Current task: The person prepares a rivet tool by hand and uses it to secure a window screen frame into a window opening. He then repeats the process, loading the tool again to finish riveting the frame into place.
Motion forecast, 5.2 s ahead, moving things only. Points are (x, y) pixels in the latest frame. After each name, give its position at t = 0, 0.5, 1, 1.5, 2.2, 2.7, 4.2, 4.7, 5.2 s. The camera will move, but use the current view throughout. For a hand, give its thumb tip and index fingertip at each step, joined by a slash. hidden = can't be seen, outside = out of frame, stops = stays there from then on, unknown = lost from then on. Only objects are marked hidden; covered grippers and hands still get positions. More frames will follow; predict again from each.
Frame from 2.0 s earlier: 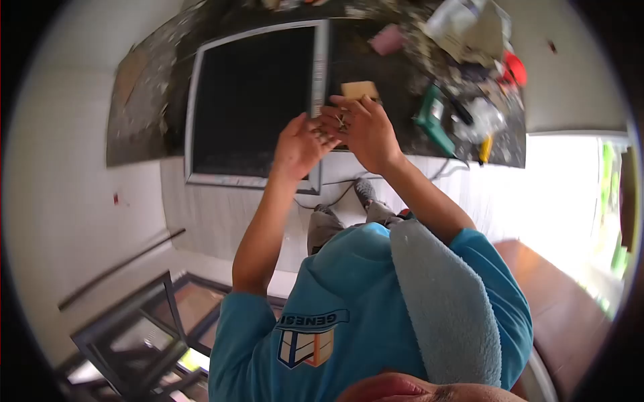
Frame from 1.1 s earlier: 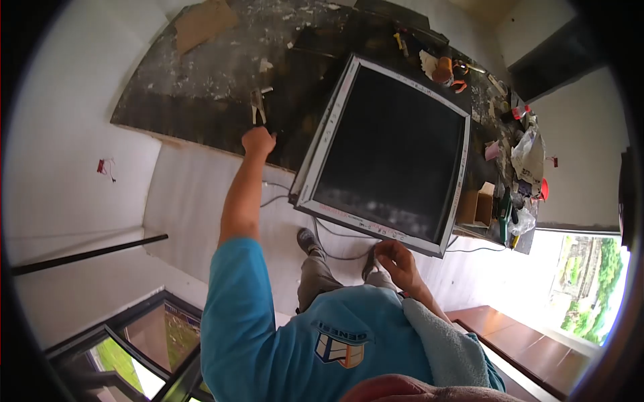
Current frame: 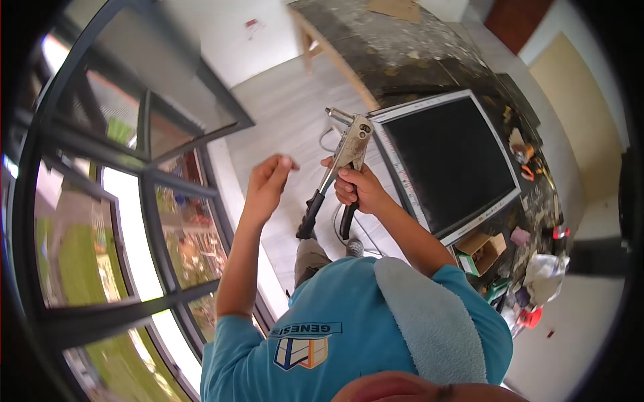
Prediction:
hand rivet gun with black grips: (344, 169) (217, 265) (158, 289) (119, 268) (158, 268) (159, 204) (191, 196) (189, 190) (195, 187)
dark-framed glass awning window sash: (72, 226) (72, 226) (72, 226) (72, 226) (72, 226) (72, 226) (69, 261) (73, 260) (69, 268)
small metal blind rivet: hidden hidden hidden hidden (146, 261) (149, 208) (190, 192) (192, 187) hidden
left hand: (288, 157)/(296, 171) (199, 248)/(195, 247) (152, 283)/(146, 280) (175, 290)/(178, 291) (138, 259)/(141, 262) (140, 210)/(145, 212) (118, 235)/(127, 238) (113, 246)/(119, 248) (94, 254)/(99, 259)
right hand: (340, 172)/(325, 165) (247, 262)/(240, 256) (188, 286)/(184, 276) (136, 262)/(130, 246) (185, 265)/(183, 255) (187, 207)/(188, 204) (206, 197)/(210, 199) (206, 193)/(209, 197) (214, 194)/(215, 198)

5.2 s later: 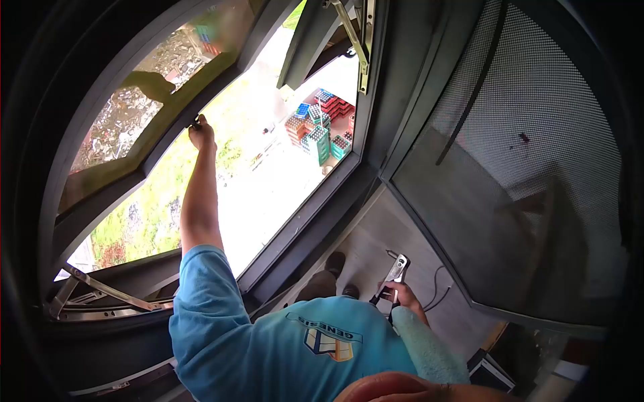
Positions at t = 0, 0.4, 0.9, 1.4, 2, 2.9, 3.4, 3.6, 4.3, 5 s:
hand rivet gun with black grips: (394, 278) (388, 283) (360, 256) (399, 141) (409, 108) (406, 94) (412, 106) (397, 101) (415, 92) (404, 123)
dark-framed glass awning window sash: (151, 106) (138, 118) stops
left hand: (203, 115)/(201, 124) (283, 150)/(286, 157) (355, 233)/(363, 240) (397, 51)/(410, 84) (416, 32)/(418, 67) (441, 104)/(412, 108) (438, 127)/(388, 116) (407, 115)/(387, 112) (443, 112)/(415, 116) (437, 123)/(434, 119)
right hand: (388, 283)/(383, 282) (383, 300)/(377, 293) (362, 276)/(375, 242) (378, 219)/(444, 153) (378, 201)/(449, 140) (369, 167)/(404, 132) (414, 134)/(399, 133) (419, 130)/(403, 141) (394, 164)/(414, 136) (417, 157)/(415, 145)

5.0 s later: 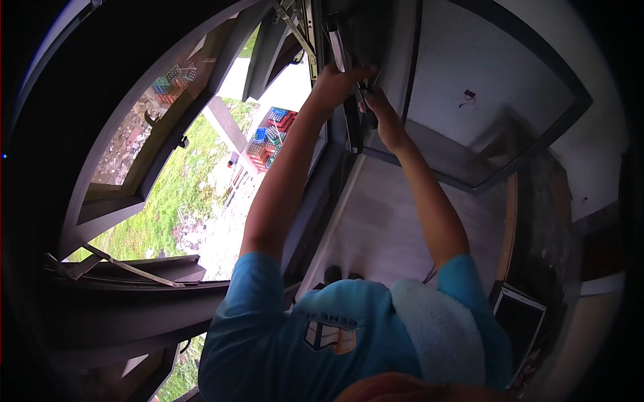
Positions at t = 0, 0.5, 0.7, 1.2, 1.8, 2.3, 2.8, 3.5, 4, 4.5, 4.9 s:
hand rivet gun with black grips: (348, 80) (354, 77) (380, 152) (358, 204) (405, 269) (388, 274) (390, 267) (372, 273) (377, 153) (361, 68) (355, 60)
small metal blind rivet: hidden hidden hidden hidden (343, 278) (353, 260) (360, 258) hidden hidden hidden hidden
left hand: (367, 70)/(367, 71) (380, 83)/(366, 90) (400, 184)/(379, 169) (370, 215)/(361, 208) (341, 273)/(342, 267) (346, 259)/(348, 256) (353, 256)/(353, 254) (353, 261)/(353, 266) (347, 131)/(360, 134) (318, 5)/(341, 18) outside/(342, 3)
right hand: (364, 98)/(362, 97) (356, 127)/(362, 102) (371, 196)/(372, 178) (396, 255)/(393, 245) (404, 279)/(402, 271) (393, 281)/(389, 274) (391, 276)/(388, 269) (388, 275)/(377, 262) (374, 173)/(373, 141) (349, 74)/(366, 27) (357, 119)/(385, 71)

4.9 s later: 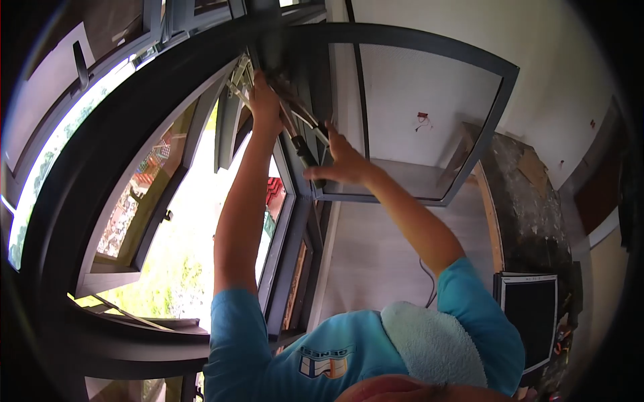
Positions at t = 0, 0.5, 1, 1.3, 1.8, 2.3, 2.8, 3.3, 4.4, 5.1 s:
hand rivet gun with black grips: (297, 121) (292, 113) (310, 130) (297, 125) (305, 139) (431, 325) (458, 370) (463, 383) outside (461, 399)
small metal blind rivet: hidden hidden hidden hidden hidden hidden hidden hidden (460, 371) (475, 379)
left hand: (257, 70)/(279, 74) (307, 104)/(303, 110) (308, 113)/(312, 114) (300, 110)/(300, 120) (311, 128)/(315, 132) (430, 334)/(426, 329) (440, 355)/(441, 354) (456, 355)/(457, 357) (459, 369)/(458, 369) (476, 378)/(473, 379)
right hand: (309, 170)/(325, 123) (309, 158)/(316, 143) (315, 143)/(320, 137) (309, 174)/(324, 141) (324, 186)/(328, 173) (424, 341)/(424, 329) (453, 383)/(455, 372) (456, 393)/(463, 380) outside outside

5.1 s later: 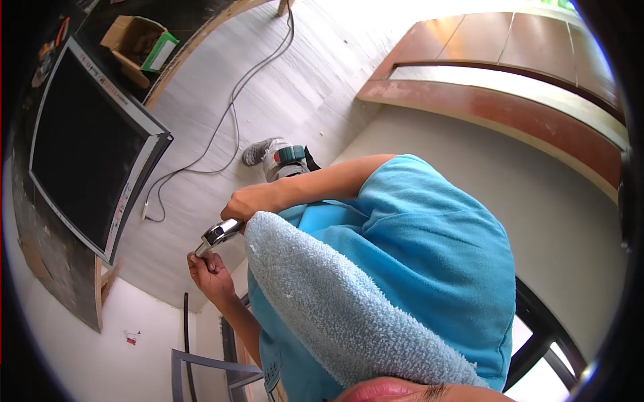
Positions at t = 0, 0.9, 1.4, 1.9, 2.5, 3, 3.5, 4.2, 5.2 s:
hand rivet gun with black grips: (223, 231) (229, 225) (262, 346) outside (285, 376) (276, 372) stops
left hand: (192, 257)/(197, 255) (211, 249)/(222, 252) (281, 372)/(274, 363) outside (303, 385)/(291, 384) (293, 381)/(278, 377) (287, 381)/(277, 373) stops
right hand: (245, 232)/(240, 222) (235, 216)/(225, 218) (270, 341)/(262, 344) (295, 395)/outside (279, 365)/(274, 380) (270, 359)/(264, 375) (270, 356)/(263, 370) (265, 373)/(258, 366) (274, 360)/(272, 359)

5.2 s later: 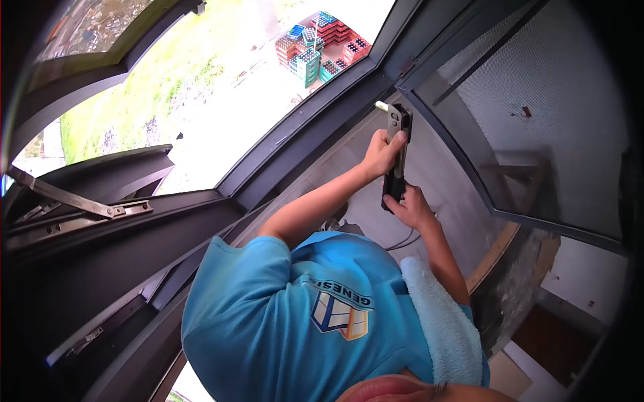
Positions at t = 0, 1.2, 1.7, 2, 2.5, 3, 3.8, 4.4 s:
hand rivet gun with black grips: (396, 151) (339, 272) (304, 309) (294, 321) (290, 328) (295, 327) (337, 277) (397, 180)
small metal blind rivet: hidden hidden (271, 319) (268, 338) (264, 350) (268, 348) hidden hidden
left hand: (402, 134)/(399, 150) (302, 271)/(304, 269) (269, 320)/(272, 323) (268, 339)/(269, 340) (263, 354)/(271, 348) (264, 351)/(272, 345) (307, 282)/(320, 285) (372, 165)/(376, 162)
right hand: (390, 194)/(392, 188) (357, 275)/(357, 273) (317, 314)/(318, 310) (307, 326)/(304, 323) (302, 332)/(302, 332) (307, 332)/(298, 331) (353, 282)/(350, 276) (400, 201)/(400, 178)

